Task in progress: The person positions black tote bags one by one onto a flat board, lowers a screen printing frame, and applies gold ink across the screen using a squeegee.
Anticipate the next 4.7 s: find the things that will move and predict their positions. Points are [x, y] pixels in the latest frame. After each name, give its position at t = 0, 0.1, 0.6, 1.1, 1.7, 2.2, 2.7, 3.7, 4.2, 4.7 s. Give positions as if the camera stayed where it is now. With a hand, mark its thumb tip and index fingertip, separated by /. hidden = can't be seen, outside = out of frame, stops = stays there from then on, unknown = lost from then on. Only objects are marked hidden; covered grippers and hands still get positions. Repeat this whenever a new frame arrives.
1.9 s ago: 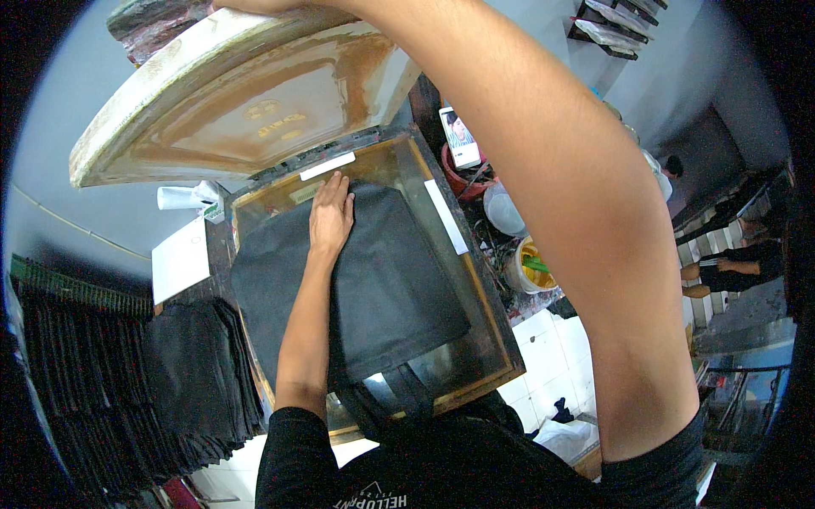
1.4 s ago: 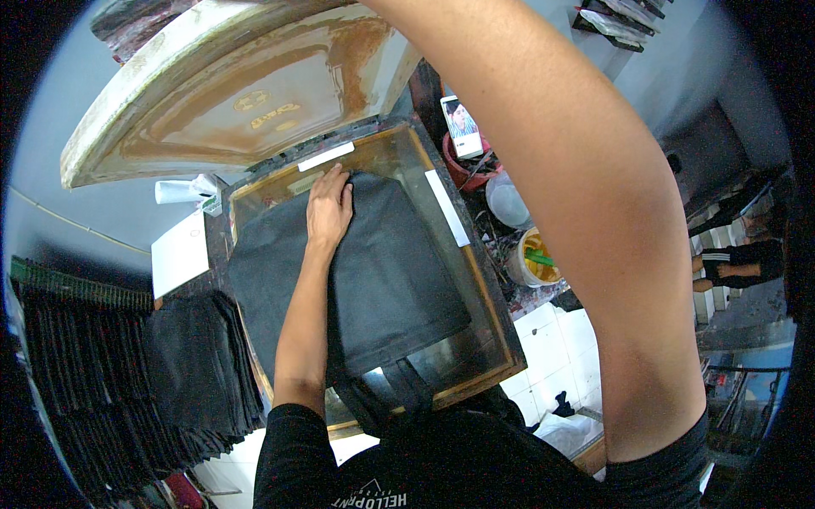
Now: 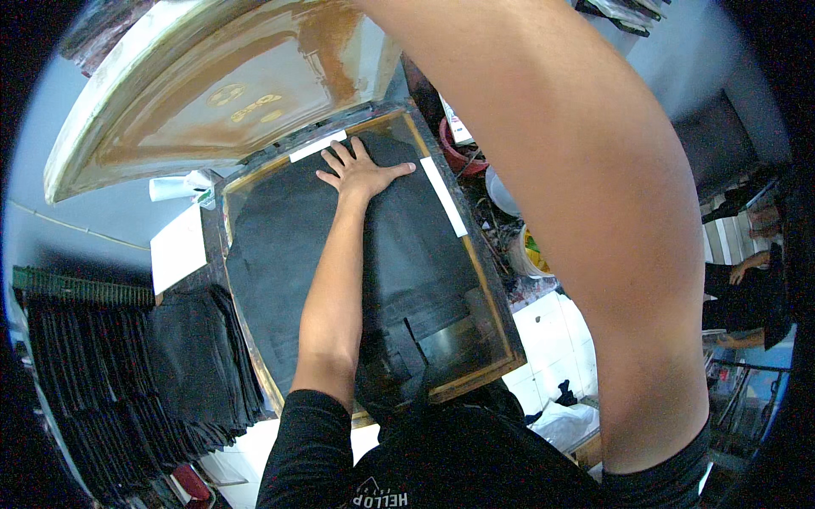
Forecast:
wooden screen printing frame: [229, 87] [231, 87] [244, 243] [330, 261] [340, 247] [335, 251] [335, 251] [304, 248] [242, 117] [225, 97]
squeegee: [108, 28] [107, 27] [175, 163] [333, 293] [314, 191] [309, 170] [310, 227] [312, 316] [168, 63] [124, 48]
black tote bag: [363, 256] [363, 255] [351, 388] stops
black tote bag: hidden hidden hidden hidden hidden hidden hidden hidden [251, 281] [347, 264]
right hand: outside outside [231, 171]/[224, 125] [354, 300]/[353, 279] [333, 190]/[321, 172] [319, 172]/[320, 148] [335, 227]/[335, 206] [362, 319]/[344, 310] [213, 9]/outside outside

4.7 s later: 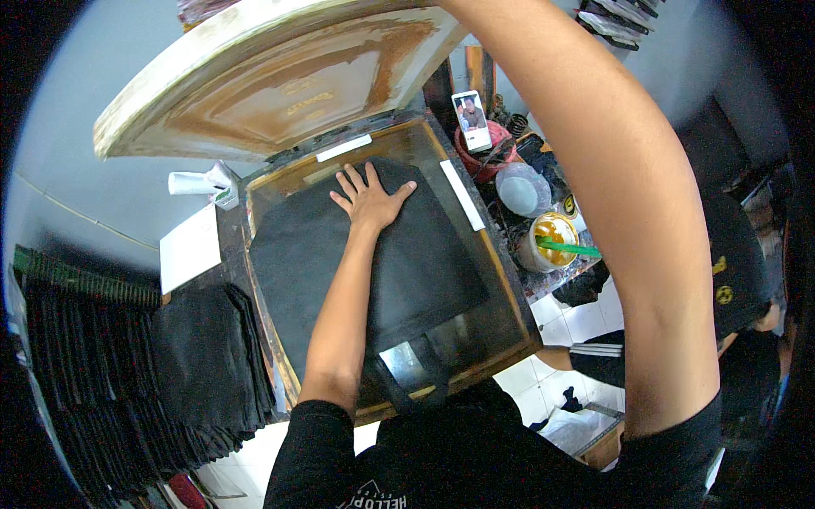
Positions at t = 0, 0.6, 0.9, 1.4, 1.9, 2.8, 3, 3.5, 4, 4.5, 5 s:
wooden screen printing frame: [287, 79] [294, 75] [296, 76] [370, 202] [366, 238] [368, 237] [368, 237] [368, 237] [368, 237] [346, 171] [343, 61]
squeegee: [204, 10] outside outside [326, 179] [378, 274] [330, 158] [338, 171] [344, 245] [389, 311] [331, 100] outside
black tote bag: [367, 261] [378, 239] [378, 239] [414, 364] stops
black tote bag: hidden hidden hidden hidden hidden hidden hidden hidden hidden [183, 375] [195, 359]
left hand: [414, 187]/[363, 163] [432, 172]/[375, 144] [428, 168]/[372, 143] [269, 338]/[287, 293] [361, 357]/[366, 367] [341, 377]/[362, 371] [317, 263]/[316, 252] [332, 258]/[319, 243] [355, 363]/[318, 327] [249, 321]/[220, 298] [236, 356]/[216, 344]
right hand: outside outside outside [370, 192]/[368, 157] [406, 280]/[399, 261] [340, 161]/[336, 138] [350, 175]/[354, 155] [371, 245]/[375, 227] [421, 317]/[404, 304] [397, 119]/[399, 72] outside

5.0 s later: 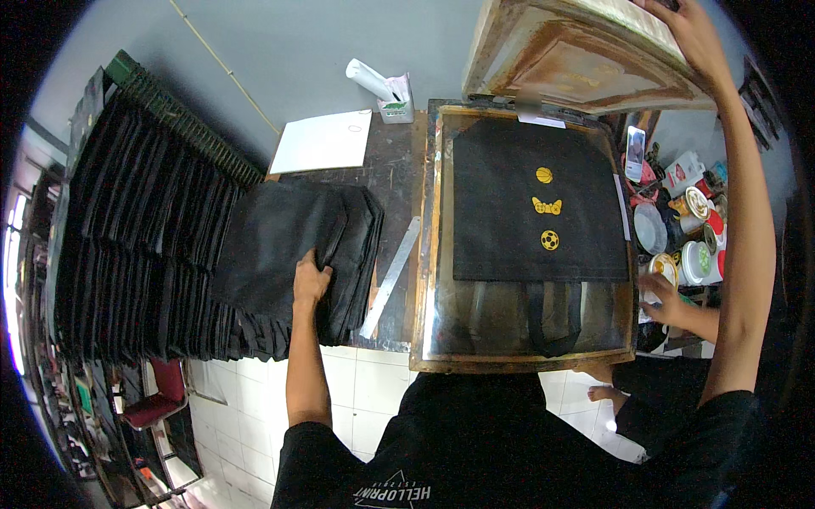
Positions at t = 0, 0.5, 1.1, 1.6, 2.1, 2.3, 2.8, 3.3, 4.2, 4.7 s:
wooden screen printing frame: [586, 57] [581, 59] [552, 48] [547, 37] [557, 35] [556, 37] [556, 36] [565, 36] [604, 184] [561, 202]
squeegee: [656, 5] hidden hidden outside outside outside outside outside [613, 159] [571, 233]
black tote bag: [283, 252] [281, 256] [494, 228] [526, 219] [538, 215] [537, 209] [535, 220] [534, 218] [566, 310] [566, 310]
left hand: [329, 267]/[310, 247] [259, 255]/[252, 263] [572, 232]/[555, 235] [597, 218]/[577, 212] [600, 204]/[586, 207] [611, 211]/[594, 206] [593, 183]/[558, 138] [596, 182]/[555, 134] [525, 255]/[525, 246] [504, 309]/[507, 311]
right hand: [638, 1]/outside outside outside outside outside outside outside outside [627, 194]/[632, 166] [604, 244]/[599, 219]

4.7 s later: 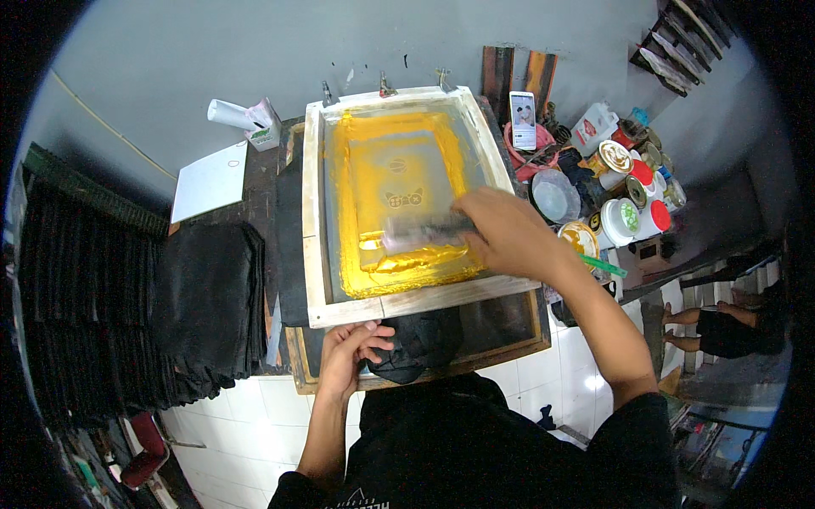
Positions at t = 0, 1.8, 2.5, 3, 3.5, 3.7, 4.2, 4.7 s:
wooden screen printing frame: [407, 201] [405, 199] [405, 199] [400, 100] [375, 36] [377, 35] [400, 41] [385, 33]
squeegee: [427, 233] [384, 190] [411, 272] [388, 1] outside outside outside outside
black tote bag: [414, 337] [414, 337] [414, 337] [410, 211] [418, 216] [424, 254] [444, 295] [444, 295]
black tote bag: hidden hidden hidden hidden [304, 230] [304, 230] [304, 230] [387, 220]
left hand: [372, 324]/[381, 323] [377, 199]/[369, 184] [361, 328]/[327, 280] [326, 252]/[279, 233] [336, 259]/[337, 248] [354, 323]/[353, 309] [323, 257]/[317, 249] [359, 150]/[357, 132]
right hand: [471, 237]/[460, 210] [410, 199]/[418, 181] [431, 285]/[429, 271] [459, 25]/[456, 5] outside outside outside outside

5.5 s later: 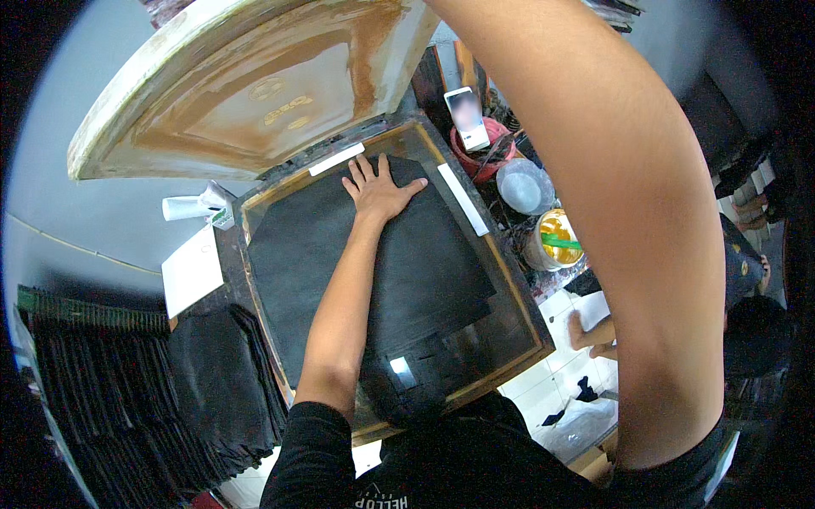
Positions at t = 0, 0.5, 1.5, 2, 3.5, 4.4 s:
wooden screen printing frame: [261, 89] [259, 90] [348, 257] [360, 260] [359, 263] [346, 263]
squeegee: [166, 10] [151, 11] [322, 241] [380, 338] [346, 274] [330, 289]
black tote bag: [376, 261] [380, 253] [401, 390] stops
left hand: [424, 184]/[378, 157] [432, 174]/[374, 152] [319, 366]/[335, 345] [381, 383]/[389, 373] [340, 289]/[327, 273] [308, 369]/[199, 359]
right hand: outside outside [369, 252]/[359, 218] [410, 335]/[404, 322] [377, 269]/[376, 253] [387, 283]/[369, 267]

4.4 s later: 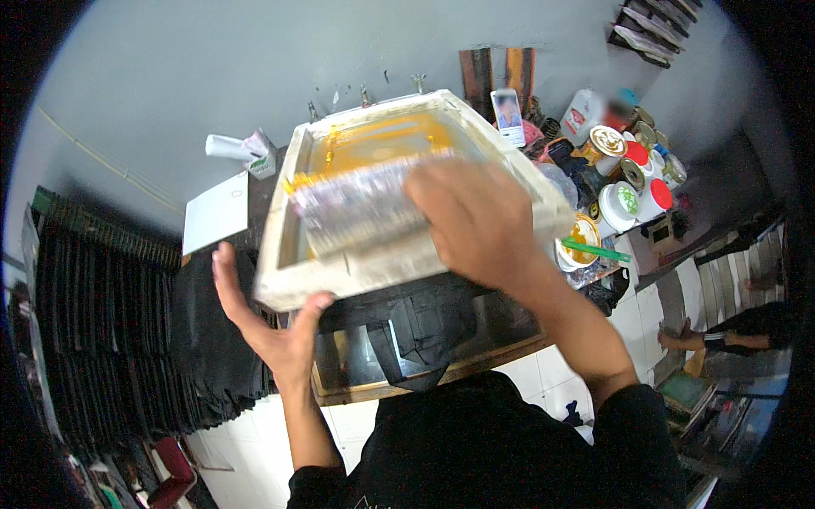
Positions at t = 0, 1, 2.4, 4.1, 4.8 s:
wooden screen printing frame: [395, 185] [342, 62] [339, 66] [342, 47] [402, 214]
squeegee: [376, 204] hidden hidden hidden [403, 258]
black tote bag: [407, 318] [441, 299] [457, 305] stops
black tote bag: hidden [324, 224] [324, 224] [413, 218] [432, 338]
left hand: [326, 293]/[221, 259] [392, 384]/[394, 389] [333, 332]/[321, 307] [454, 143]/[406, 120] [380, 332]/[385, 343]
right hand: [427, 210]/[416, 189] outside outside outside [422, 263]/[414, 251]

